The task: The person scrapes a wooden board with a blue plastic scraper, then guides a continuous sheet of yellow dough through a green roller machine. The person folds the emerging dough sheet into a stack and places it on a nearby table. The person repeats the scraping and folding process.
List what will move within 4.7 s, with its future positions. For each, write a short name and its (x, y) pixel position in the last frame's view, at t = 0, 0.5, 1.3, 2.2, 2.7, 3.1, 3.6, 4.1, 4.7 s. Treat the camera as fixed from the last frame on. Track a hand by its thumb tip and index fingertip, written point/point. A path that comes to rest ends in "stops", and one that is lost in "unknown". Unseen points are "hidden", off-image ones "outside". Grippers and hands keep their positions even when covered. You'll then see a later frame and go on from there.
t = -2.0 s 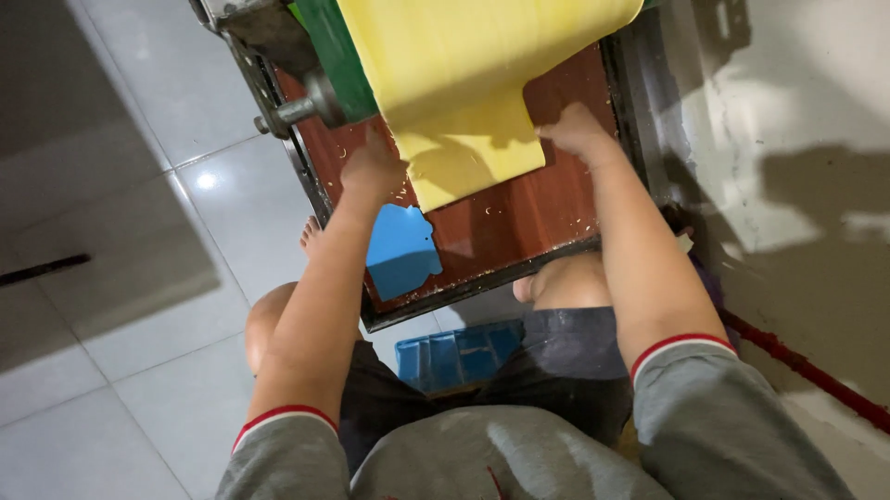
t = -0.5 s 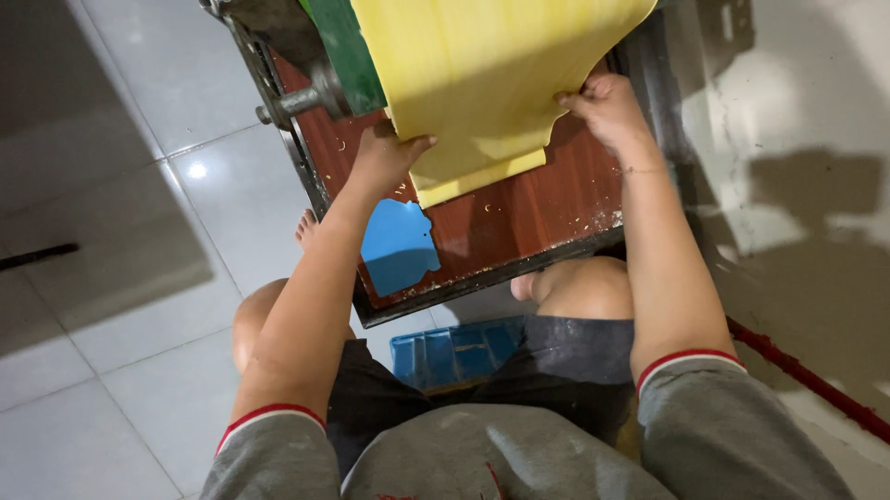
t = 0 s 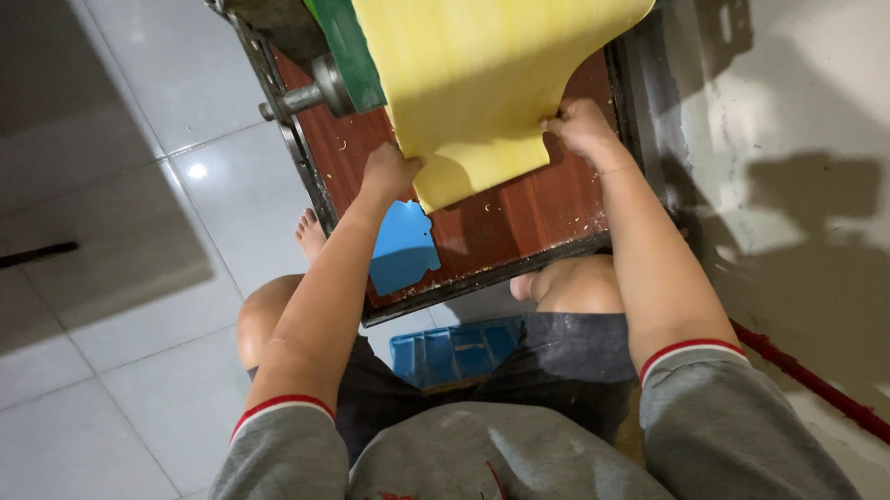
yellow dough sheet: (477, 90) (478, 79) (486, 70) (484, 82) (483, 86) (477, 89) (476, 85) (482, 72) (490, 71)
left hand: (424, 168)/(406, 163) (418, 121)/(416, 105) (442, 118)/(427, 77) (438, 143)/(436, 139) (434, 187)/(416, 188) (428, 201)/(415, 183) (432, 213)/(415, 184) (421, 130)/(410, 101) (439, 117)/(439, 105)
right hand: (533, 122)/(548, 109) (556, 96)/(562, 50) (612, 41)/(629, 36) (546, 113)/(546, 117) (538, 148)/(551, 146) (533, 163)/(548, 141) (531, 173)/(533, 156) (551, 92)/(603, 48) (597, 65)/(613, 50)

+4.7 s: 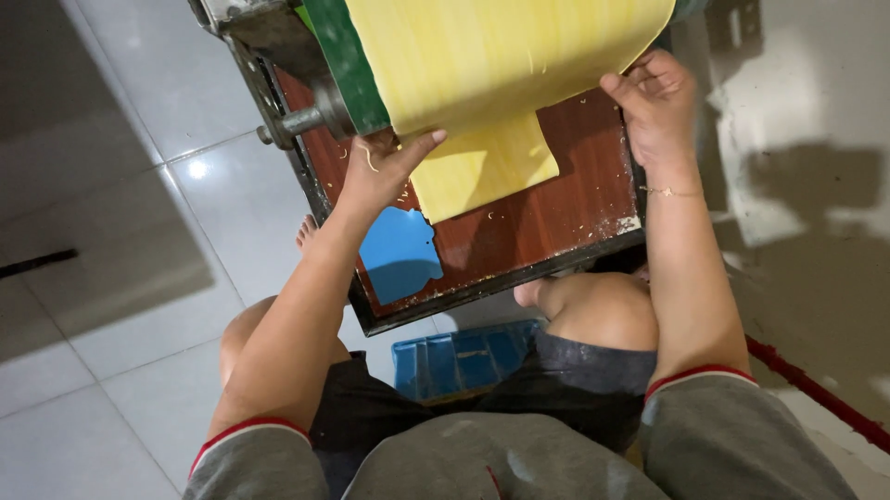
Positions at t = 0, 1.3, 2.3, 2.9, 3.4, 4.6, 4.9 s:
left hand: (440, 135)/(440, 121) (428, 200)/(418, 193) (441, 139)/(427, 114) (442, 140)/(439, 123) (445, 156)/(429, 152) (437, 201)/(409, 169) (426, 171)/(380, 132)
right hand: (602, 78)/(618, 63) (543, 174)/(554, 156) (569, 80)/(607, 45) (574, 97)/(581, 98) (562, 133)/(566, 133) (537, 180)/(552, 147) (539, 167)/(556, 133)

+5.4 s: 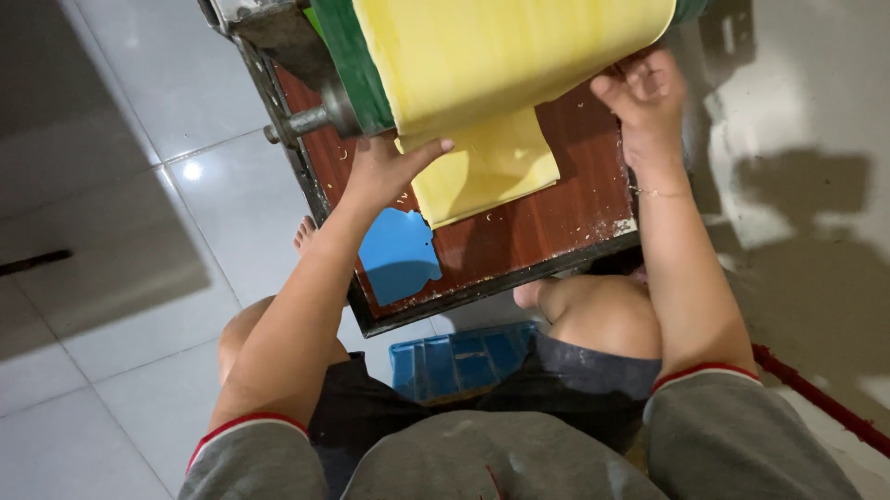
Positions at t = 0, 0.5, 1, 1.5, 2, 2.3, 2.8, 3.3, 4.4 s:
left hand: (449, 141)/(418, 100) (440, 136)/(437, 118) (433, 154)/(402, 178) (423, 145)/(403, 148) (439, 127)/(432, 112) (434, 129)/(434, 116) (444, 163)/(393, 180) (445, 215)/(423, 206) (443, 237)/(421, 235)
right hand: (600, 79)/(637, 86) (591, 86)/(602, 73) (552, 116)/(552, 123) (551, 112)/(551, 112) (610, 60)/(628, 52) (600, 71)/(607, 65) (561, 111)/(574, 131) (546, 152)/(563, 162) (534, 177)/(554, 181)

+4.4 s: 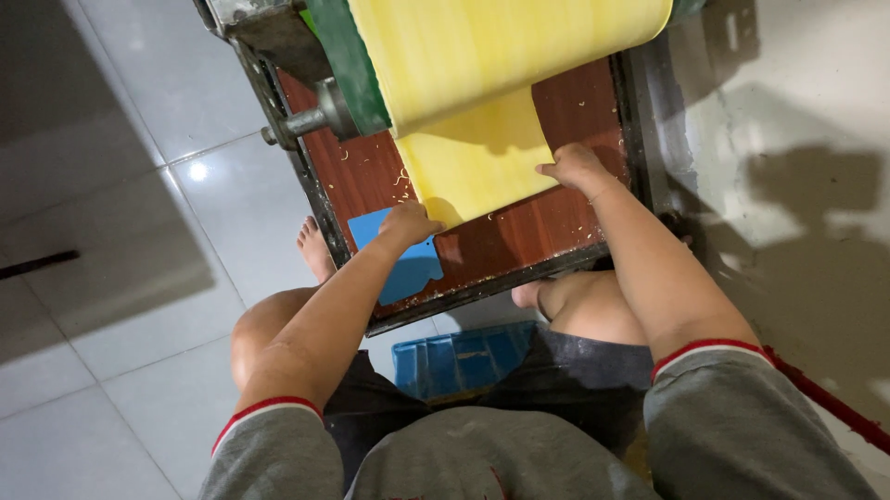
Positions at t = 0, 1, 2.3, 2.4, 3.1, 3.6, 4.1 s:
left hand: (444, 234)/(422, 233) (450, 138)/(429, 103) (445, 180)/(428, 184) (449, 180)/(431, 187) (435, 212)/(421, 194) (444, 216)/(427, 202) (443, 161)/(376, 127)
right hand: (535, 173)/(556, 177) (605, 75)/(622, 61) (553, 141)/(562, 136) (548, 145)/(556, 142) (543, 172)/(557, 147) (544, 168)/(556, 137) (563, 113)/(603, 76)

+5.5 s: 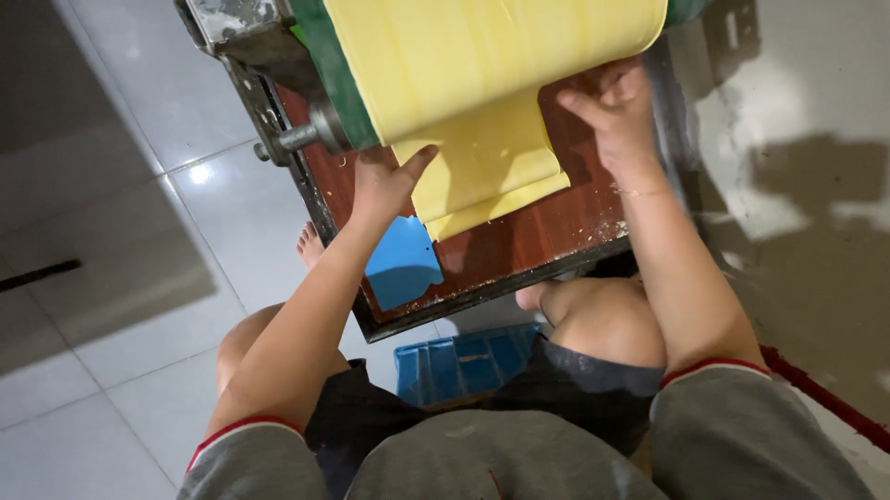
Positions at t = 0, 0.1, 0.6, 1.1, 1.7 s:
yellow dough sheet: (481, 97) (481, 94) (494, 107) (477, 166) (477, 171)
left hand: (434, 151)/(381, 169) (445, 153)/(383, 175) (439, 150)/(403, 194) (420, 205)/(409, 216) (422, 215)/(399, 189)
right hand: (567, 94)/(613, 90) (589, 90)/(624, 77) (592, 78)/(606, 65) (528, 161)/(559, 138) (503, 175)/(530, 165)

